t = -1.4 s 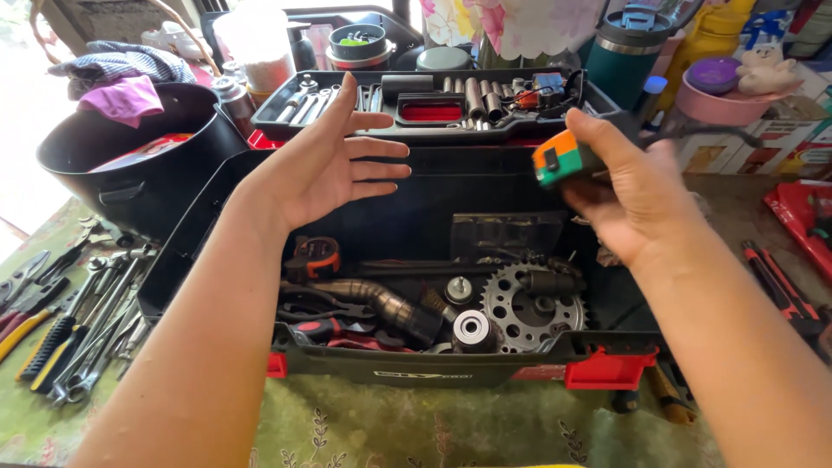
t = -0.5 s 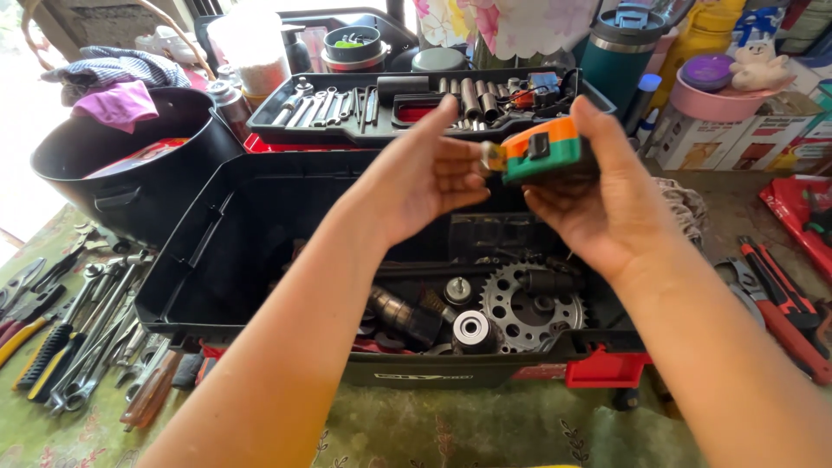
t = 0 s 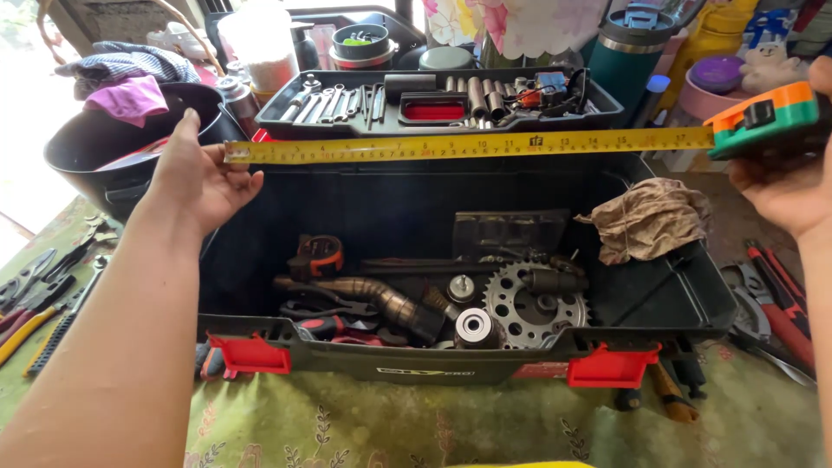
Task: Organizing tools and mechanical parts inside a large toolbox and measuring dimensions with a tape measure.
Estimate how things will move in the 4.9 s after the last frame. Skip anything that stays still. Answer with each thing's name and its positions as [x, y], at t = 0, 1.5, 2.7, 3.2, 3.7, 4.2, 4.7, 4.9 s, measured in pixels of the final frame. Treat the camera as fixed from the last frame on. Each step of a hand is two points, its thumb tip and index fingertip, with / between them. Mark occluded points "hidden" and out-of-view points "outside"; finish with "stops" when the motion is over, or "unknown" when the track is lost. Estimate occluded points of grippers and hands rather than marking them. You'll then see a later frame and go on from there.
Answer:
green, orange and black tape measure: [767, 124] [534, 144] [494, 151] [506, 163] [505, 209] [513, 270] [528, 343] [507, 345]
left hand: [191, 110]/[239, 146] [365, 113]/[397, 157] [458, 141]/[476, 152] [470, 134]/[483, 158] [453, 111]/[445, 136] [488, 131]/[476, 144] [447, 91]/[437, 113] [455, 111]/[445, 127]
right hand: [815, 79]/[763, 90] [559, 104]/[546, 126] [517, 109]/[496, 135] [483, 200]/[547, 112] [461, 224]/[502, 162] [427, 283]/[479, 223] [420, 344]/[474, 276] [397, 357]/[446, 296]

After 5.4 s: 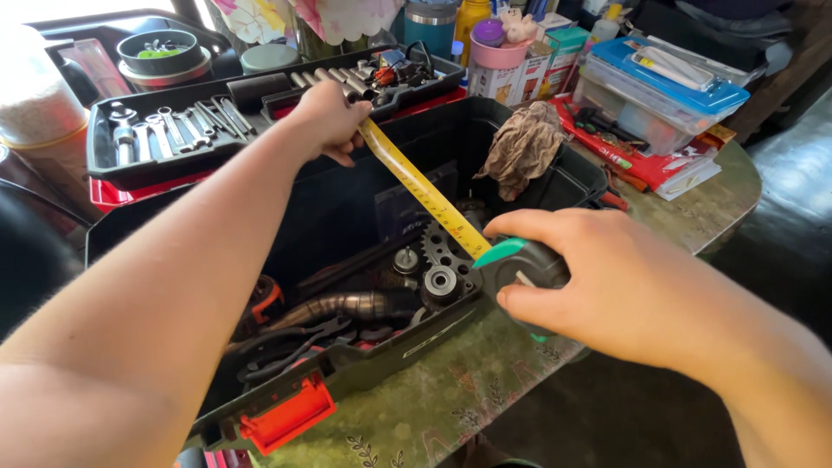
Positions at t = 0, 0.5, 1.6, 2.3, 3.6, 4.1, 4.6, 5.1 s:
green, orange and black tape measure: [520, 272] [493, 241] [515, 252] [527, 305] [537, 291] stops
left hand: [368, 103]/[355, 124] [382, 110]/[357, 144] [379, 124]/[363, 123] [381, 121]/[367, 123] [376, 114]/[366, 122] [370, 116]/[364, 123] [379, 130]/[368, 137] [375, 129]/[366, 127]
right hand: [494, 298]/[491, 243] [470, 262]/[470, 216] [505, 278]/[499, 226] [561, 354]/[546, 293] [546, 318]/[552, 271] [535, 311]/[566, 247] [536, 317]/[559, 258] [533, 316]/[558, 254]

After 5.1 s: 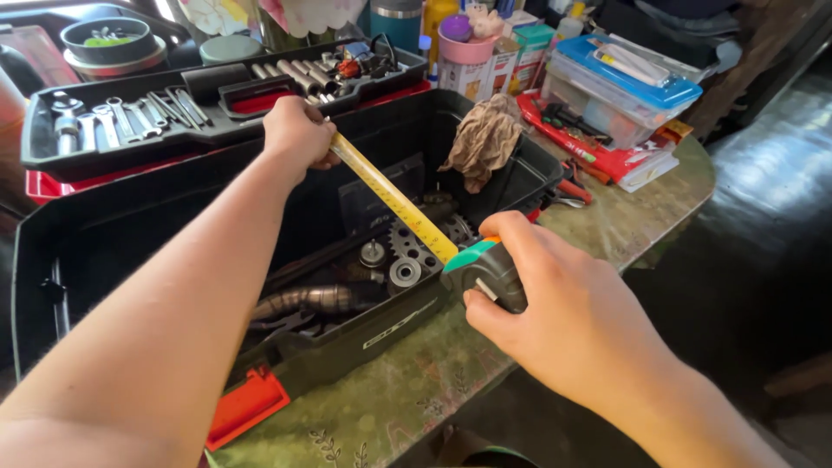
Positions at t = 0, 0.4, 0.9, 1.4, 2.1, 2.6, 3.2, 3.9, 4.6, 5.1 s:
green, orange and black tape measure: [485, 274] [480, 265] [549, 216] [592, 227] [584, 217] [576, 215] [568, 208] [571, 209] [599, 228] [619, 240]
left hand: [331, 126]/[322, 124] [333, 116]/[326, 117] [399, 86]/[375, 80] [428, 89]/[398, 82] [435, 86]/[406, 78] [432, 87]/[408, 82] [434, 85]/[426, 87] stops
right hand: [469, 298]/[494, 238] [464, 285]/[480, 223] [544, 230]/[569, 168] [615, 224]/[617, 182] [624, 207]/[618, 171] [606, 207]/[603, 165] [590, 202]/[592, 165] [593, 202]/[593, 165] [626, 230]/[602, 175] [640, 242]/[636, 204]

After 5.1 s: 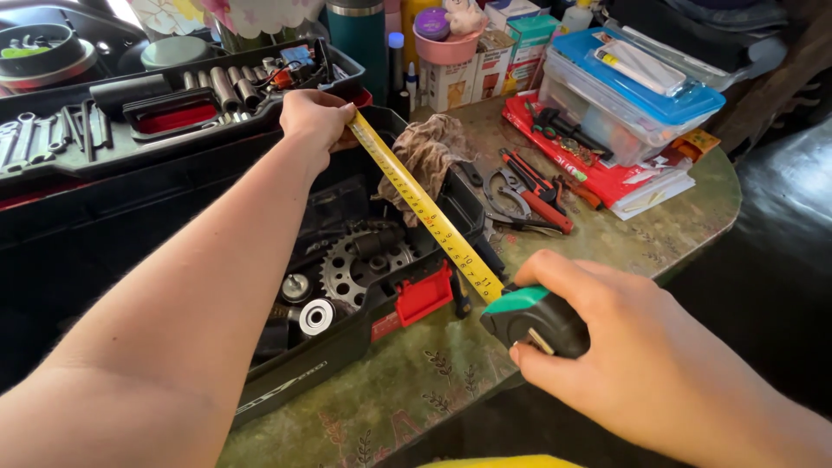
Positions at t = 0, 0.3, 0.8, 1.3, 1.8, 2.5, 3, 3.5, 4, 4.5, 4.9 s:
green, orange and black tape measure: [536, 322] [533, 315] [514, 307] [510, 317] [498, 313] outside outside outside outside outside outside
left hand: [353, 105]/[348, 107] [353, 104]/[349, 106] [350, 103]/[347, 103] [348, 98]/[342, 97] [241, 51]/[257, 86] outside outside outside outside outside outside
right hand: [521, 358]/[532, 298] [520, 345]/[518, 284] [505, 339]/[511, 278] [499, 348]/[507, 282] [474, 338]/[494, 257] outside outside outside outside outside outside

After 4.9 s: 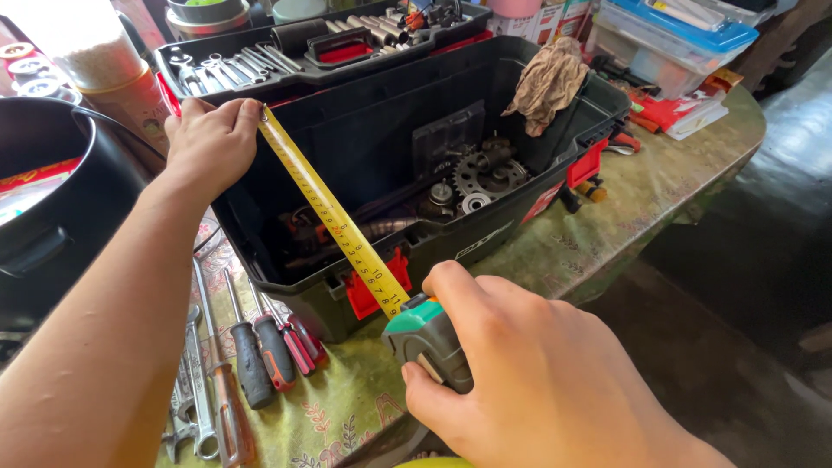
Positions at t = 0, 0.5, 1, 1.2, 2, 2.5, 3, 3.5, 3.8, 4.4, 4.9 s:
green, orange and black tape measure: [428, 341] [428, 341] [454, 309] [452, 304] [486, 276] [483, 288] [481, 295] [592, 200] [607, 185] [574, 206] [572, 216]
left hand: [256, 104]/[253, 106] [258, 104]/[259, 106] [259, 103]/[259, 106] [258, 101]/[258, 100] [294, 90]/[306, 87] [298, 90]/[307, 86] [298, 91]/[308, 85] [298, 75]/[295, 73] [335, 79]/[324, 71] [393, 63]/[388, 57] [406, 64]/[391, 57]
right hand: [414, 378]/[448, 304] [417, 372]/[449, 300] [443, 342]/[468, 281] [440, 333]/[465, 270] [483, 290]/[499, 245] [474, 298]/[495, 244] [472, 304]/[494, 253] [568, 222]/[579, 175] [596, 210]/[600, 161] [592, 207]/[589, 168] [585, 212]/[585, 168]

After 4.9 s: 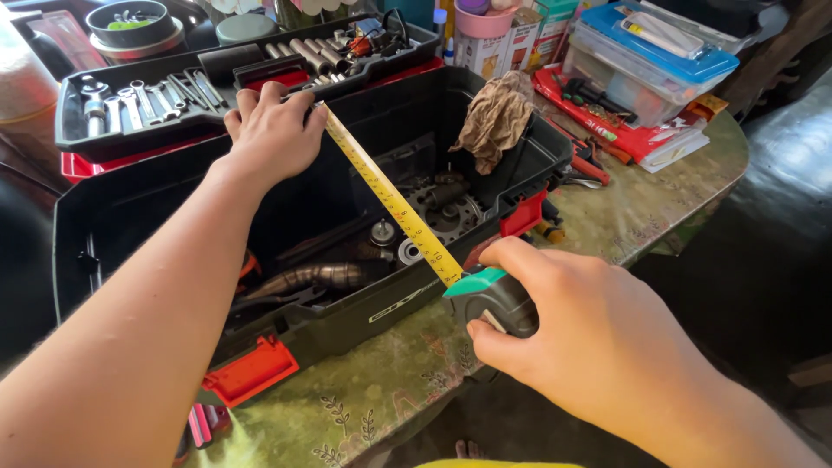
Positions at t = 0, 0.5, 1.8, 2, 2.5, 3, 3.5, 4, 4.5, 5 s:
green, orange and black tape measure: [491, 303] [491, 306] [484, 302] [484, 303] [483, 295] [482, 288] [484, 289] [614, 196] [619, 182] [616, 185]
left hand: [323, 110]/[313, 99] [325, 119]/[316, 104] [328, 110]/[326, 115] [330, 107]/[328, 108] [331, 109]/[325, 107] [333, 124]/[316, 108] [324, 118]/[317, 112] [391, 58]/[356, 13] [424, 96]/[399, 56] [409, 87]/[407, 57]
right hand: [475, 331]/[487, 267] [474, 332]/[487, 270] [477, 329]/[491, 274] [476, 331]/[493, 280] [468, 337]/[489, 282] [478, 336]/[494, 273] [469, 333]/[488, 274] [592, 213]/[614, 163] [609, 198]/[612, 162] [617, 200]/[610, 167]

